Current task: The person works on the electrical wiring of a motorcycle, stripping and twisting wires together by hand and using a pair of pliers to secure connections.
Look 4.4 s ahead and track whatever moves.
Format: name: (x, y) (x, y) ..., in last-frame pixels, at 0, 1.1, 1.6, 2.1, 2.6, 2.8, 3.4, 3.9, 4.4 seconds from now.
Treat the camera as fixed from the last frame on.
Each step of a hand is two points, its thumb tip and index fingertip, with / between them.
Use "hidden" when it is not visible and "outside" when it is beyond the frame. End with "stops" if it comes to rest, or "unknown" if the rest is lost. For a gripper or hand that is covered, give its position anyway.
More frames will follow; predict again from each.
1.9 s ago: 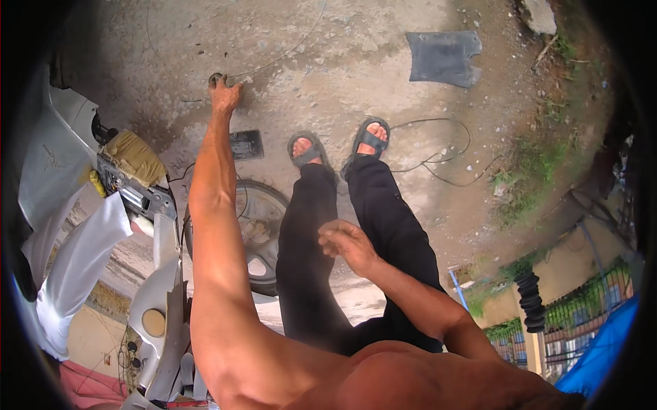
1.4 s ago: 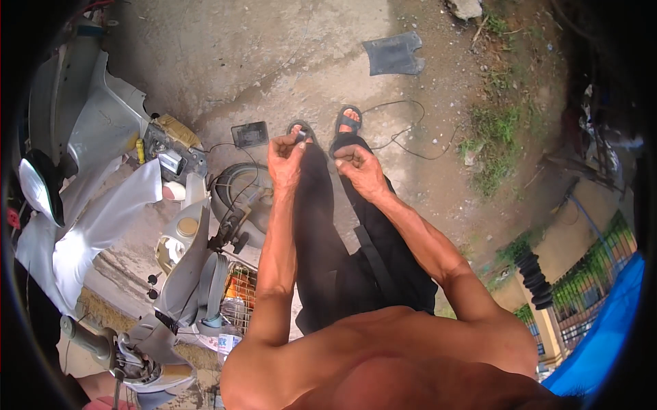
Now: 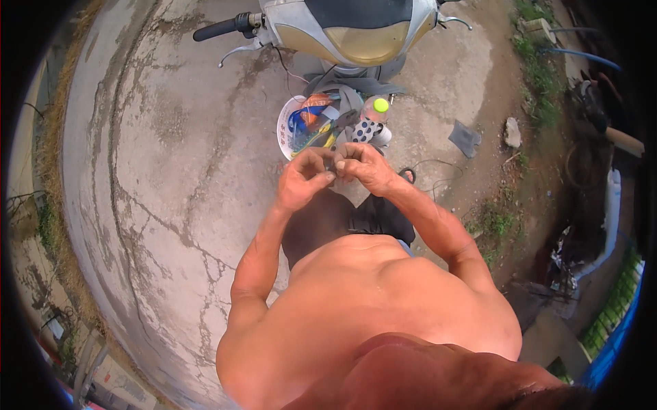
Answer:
black electrical tape roll: (330, 164) (282, 116) (286, 117) (287, 118) (284, 118) (284, 120) (276, 112) (272, 115) (265, 117)
black cable with thin wire ends: (286, 70) (282, 69) (286, 70) (280, 69) (283, 67) (280, 69) (277, 71) (275, 73) (272, 74)
left hand: (329, 177)/(322, 172) (286, 107)/(289, 108) (291, 109)/(298, 108) (291, 107)/(296, 108) (288, 106)/(295, 108) (286, 109)/(294, 111) (287, 107)/(291, 107) (284, 111)/(284, 111) (280, 116)/(276, 121)
right hand: (340, 167)/(339, 169) (300, 107)/(303, 107) (303, 107)/(303, 108) (298, 110)/(300, 101) (299, 104)/(299, 104) (298, 112)/(299, 108) (289, 113)/(293, 113) stops

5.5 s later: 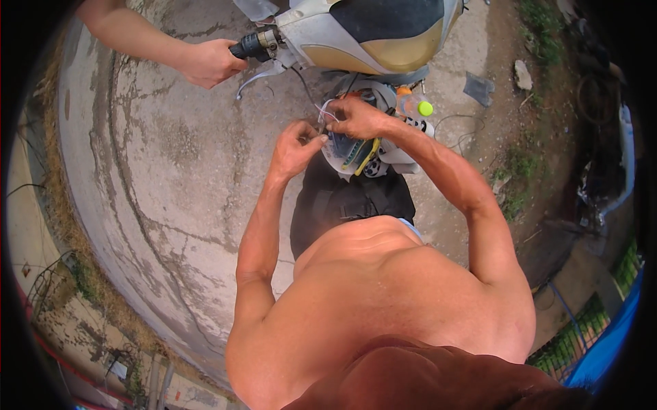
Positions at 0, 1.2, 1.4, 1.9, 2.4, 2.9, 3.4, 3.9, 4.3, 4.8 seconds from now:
black electrical tape roll: (305, 138) (326, 147) (355, 163) hidden hidden hidden hidden hidden hidden hidden
black cable with thin wire ends: (310, 95) (315, 87) (327, 73) (315, 87) (314, 85) (312, 86) stops
thin white and pink wire lead: hidden hidden hidden hidden hidden (345, 97) (368, 107) (345, 105) (343, 101) (353, 106)
left hand: (323, 141)/(313, 139) (336, 149)/(327, 151) (366, 169)/(360, 161) (347, 143)/(341, 125) (341, 120)/(341, 110) (329, 102)/(333, 102) (318, 99)/(325, 102) (318, 100)/(327, 103) (332, 105)/(338, 103) (330, 104)/(330, 104)
right hand: (329, 129)/(331, 122) (326, 110)/(328, 111) (339, 89)/(341, 90) (350, 102)/(335, 109) (343, 101)/(337, 110) (342, 107)/(341, 109) (388, 118)/(388, 104) (350, 115)/(350, 106) (352, 114)/(351, 105) (362, 120)/(358, 110)

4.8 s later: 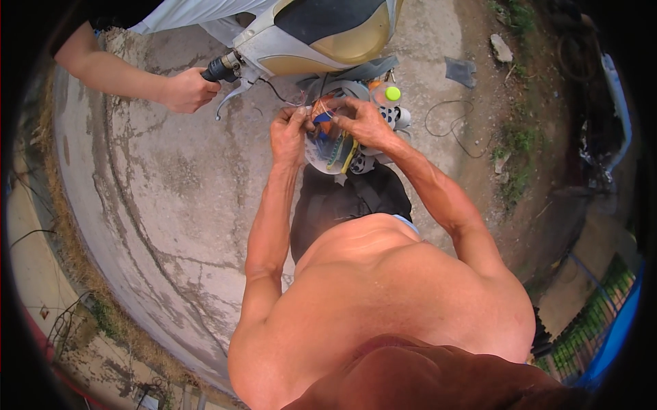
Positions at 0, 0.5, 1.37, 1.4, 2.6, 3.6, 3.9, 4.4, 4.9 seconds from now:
black cable with thin wire ends: (279, 96) (287, 94) (279, 87) (279, 86) (267, 85) (273, 89) (274, 89) (273, 88) (267, 83)
thin white and pink wire lead: (325, 108) (324, 99) (317, 101) (317, 101) (300, 84) (292, 85) (292, 86) (293, 91) (298, 101)
left hand: (302, 109)/(303, 110) (320, 119)/(317, 106) (305, 101)/(299, 91) (310, 101)/(302, 88) (292, 92)/(289, 88) (292, 95)/(293, 96) (295, 96)/(295, 98) (296, 98)/(296, 98) (291, 106)/(291, 90)
right hand: (336, 119)/(331, 110) (330, 113)/(321, 109) (326, 107)/(323, 102) (326, 106)/(324, 101) (306, 94)/(304, 90) (295, 91)/(295, 88) (295, 92)/(294, 90) (295, 96)/(294, 90) (301, 105)/(302, 99)

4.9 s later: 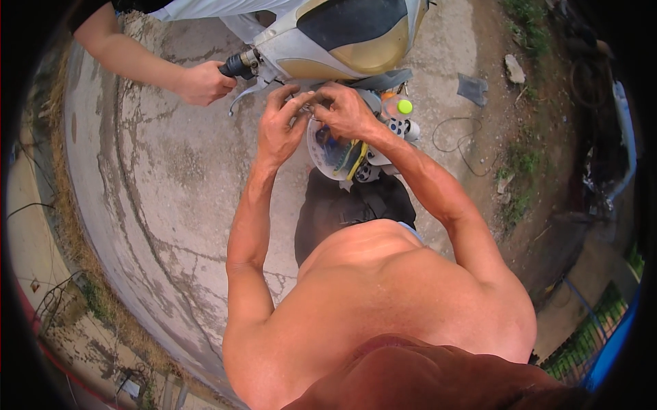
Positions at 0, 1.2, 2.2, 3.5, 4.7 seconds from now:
black cable with thin wire ends: (282, 84) (293, 93) (293, 97) (292, 96) (291, 88)
thin white and pink wire lead: (311, 106) (311, 109) (313, 114) (320, 106) (327, 103)
left hand: (304, 110)/(305, 94) (304, 112)/(302, 107) (304, 110)/(308, 122) (299, 107)/(305, 121) (323, 108)/(322, 102)
right hand: (314, 109)/(315, 103) (315, 112)/(318, 107) (318, 118)/(319, 111) (342, 112)/(338, 98) (337, 101)/(336, 98)

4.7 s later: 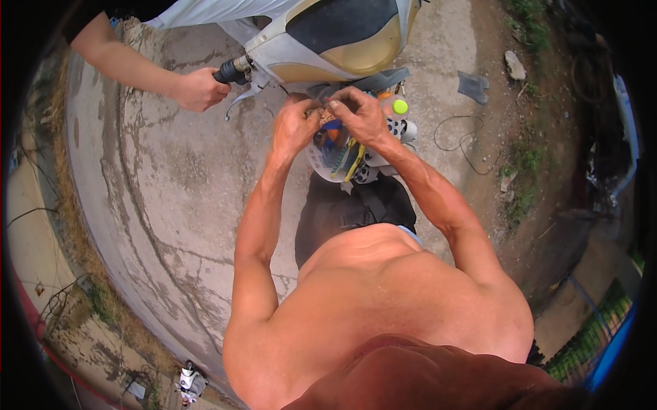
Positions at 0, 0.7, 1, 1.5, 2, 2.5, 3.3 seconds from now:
thin white and pink wire lead: (322, 105) (304, 107) (304, 109) (304, 111) (303, 113) (301, 111) (305, 117)
left hand: (319, 110)/(318, 104) (300, 109)/(296, 97) (297, 108)/(296, 98) (294, 107)/(295, 104) (295, 110)/(295, 107) (295, 115)/(294, 98) (297, 108)/(301, 121)
right hand: (332, 103)/(331, 100) (305, 105)/(306, 101) (306, 106)/(308, 102) (308, 107)/(309, 104) (306, 112)/(306, 104) (309, 111)/(314, 104) (310, 117)/(312, 108)

